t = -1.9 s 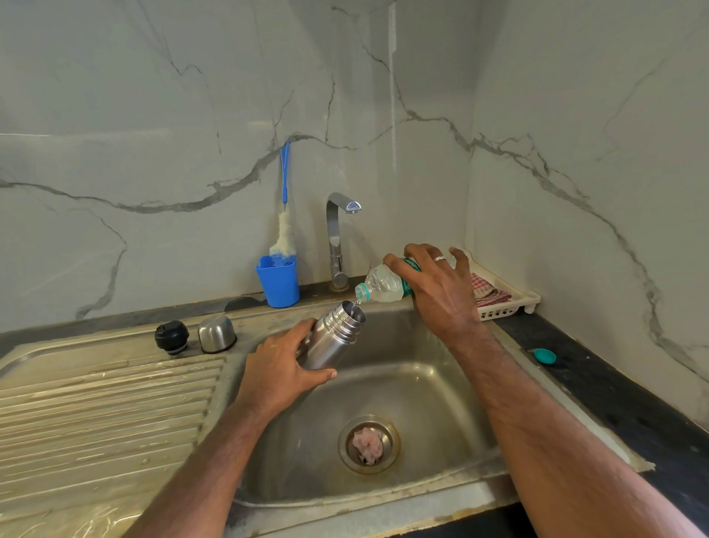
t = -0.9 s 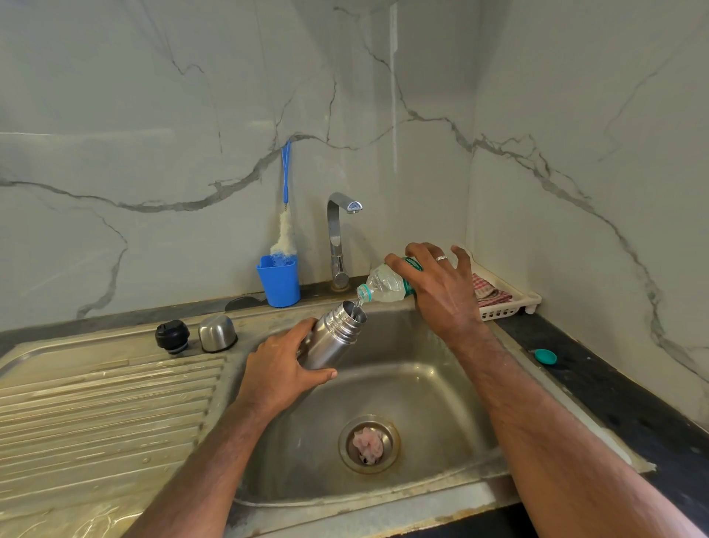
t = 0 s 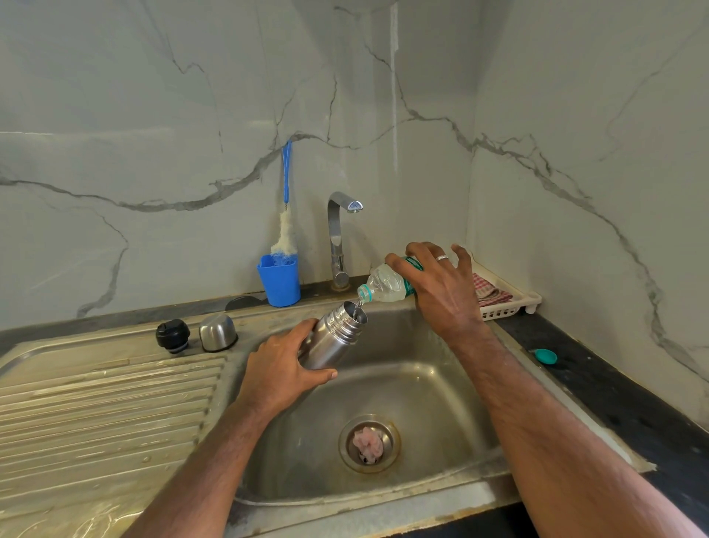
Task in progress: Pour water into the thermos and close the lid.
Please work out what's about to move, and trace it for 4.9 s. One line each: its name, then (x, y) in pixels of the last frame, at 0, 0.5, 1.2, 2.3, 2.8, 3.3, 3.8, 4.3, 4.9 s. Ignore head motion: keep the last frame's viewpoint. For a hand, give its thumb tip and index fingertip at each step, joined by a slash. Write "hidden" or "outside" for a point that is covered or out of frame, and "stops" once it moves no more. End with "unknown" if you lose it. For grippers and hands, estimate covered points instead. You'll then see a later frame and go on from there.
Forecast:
right hand: (431, 305)/(396, 262) (432, 306)/(395, 262) (435, 304)/(396, 262) (433, 302)/(395, 261) (430, 299)/(393, 260) (428, 299)/(391, 259) (425, 298)/(389, 258) (426, 295)/(385, 259) (424, 295)/(381, 256)

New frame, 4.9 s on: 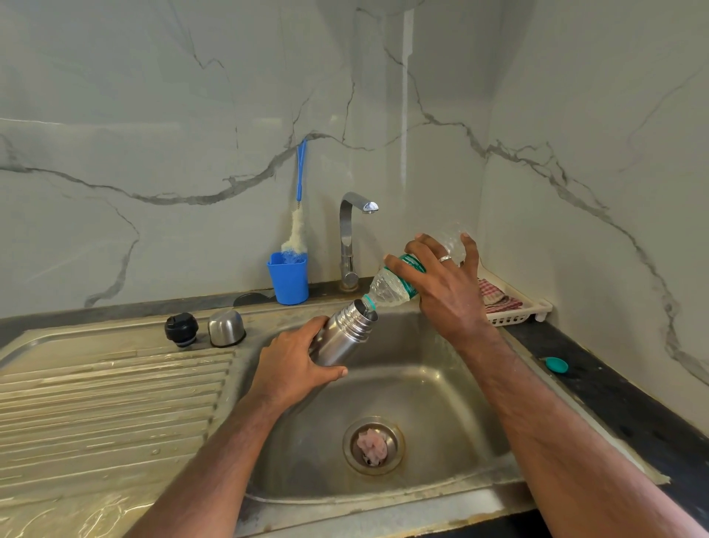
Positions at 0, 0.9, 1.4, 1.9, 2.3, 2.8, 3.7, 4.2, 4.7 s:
stainless steel thermos: (332, 347) (332, 343) (327, 339) (321, 340) (312, 334) (228, 298) (138, 341) (134, 344) (132, 346)
clear plastic bottle with green label: (409, 274) (404, 252) (386, 227) (369, 226) (380, 257) (305, 316) (279, 338) (280, 347) (342, 341)
left hand: (351, 368)/(328, 313) (348, 362)/(325, 310) (344, 357)/(317, 306) (341, 354)/(311, 303) (331, 341)/(300, 302) (247, 288)/(203, 270) (159, 326)/(104, 309) (159, 347)/(69, 323) (300, 339)/(266, 328)
right hand: (436, 299)/(395, 258) (423, 268)/(387, 238) (411, 256)/(364, 220) (398, 251)/(347, 216) (392, 275)/(363, 225) (282, 337)/(314, 288) (259, 363)/(278, 312) (263, 372)/(280, 319) (323, 360)/(343, 313)

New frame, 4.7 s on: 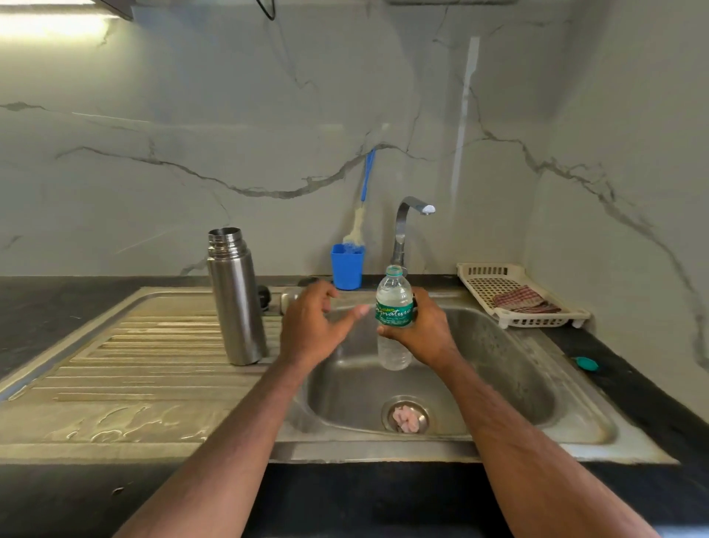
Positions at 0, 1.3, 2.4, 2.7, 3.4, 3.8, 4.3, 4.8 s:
clear plastic bottle with green label: (394, 317) (430, 329) (413, 322) (415, 323) (418, 316) (414, 313) (446, 264) (437, 245)
teal bottle cap: (586, 364) hidden (452, 301) (454, 299) (453, 293) (426, 266) (458, 223) (444, 208)
left hand: (366, 306)/(337, 297) (450, 344)/(432, 314) (435, 344)/(413, 316) (435, 345)/(417, 313) (439, 337)/(418, 307) (434, 306)/(413, 297) (415, 307)/(402, 282) (406, 299)/(398, 291)
right hand: (378, 330)/(397, 295) (499, 308)/(497, 309) (455, 309)/(449, 298) (465, 291)/(452, 299) (452, 296)/(448, 301) (439, 310)/(440, 293) (432, 275)/(455, 262) (426, 256)/(445, 245)

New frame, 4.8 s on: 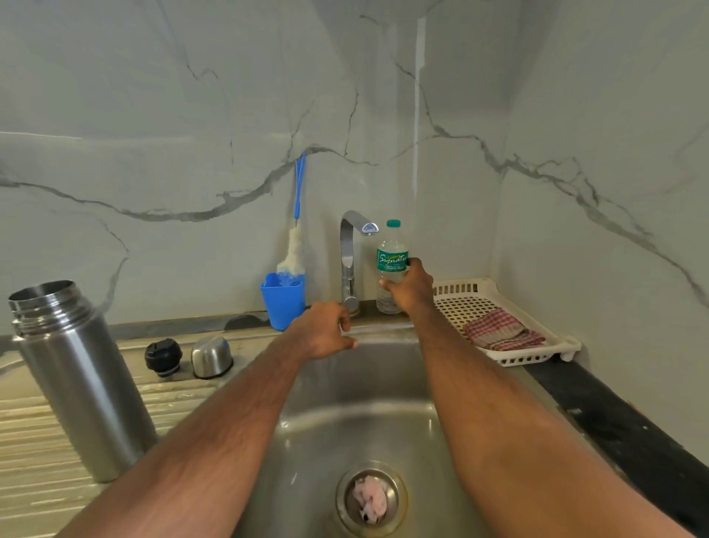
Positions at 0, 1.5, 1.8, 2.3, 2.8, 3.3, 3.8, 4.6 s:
stainless steel thermos: (86, 388) (86, 388) (85, 386) (28, 374) (133, 348) (295, 389) (301, 406) (304, 408)
black thermos stopper: hidden (138, 369) (138, 369) (142, 363) (203, 328) (379, 326) (342, 332) (324, 348)
left hand: (357, 342)/(346, 330) (139, 407)/(36, 380) (141, 390)/(77, 375) (81, 383)/(18, 363) (179, 365)/(125, 341) (323, 424)/(288, 370) (322, 443)/(295, 383) (323, 439)/(296, 380)
right hand: (380, 281)/(403, 265) (175, 392)/(165, 388) (172, 365)/(167, 357) (141, 368)/(159, 356) (194, 335)/(202, 310) (375, 326)/(386, 301) (346, 336)/(352, 302) (332, 360)/(330, 325)

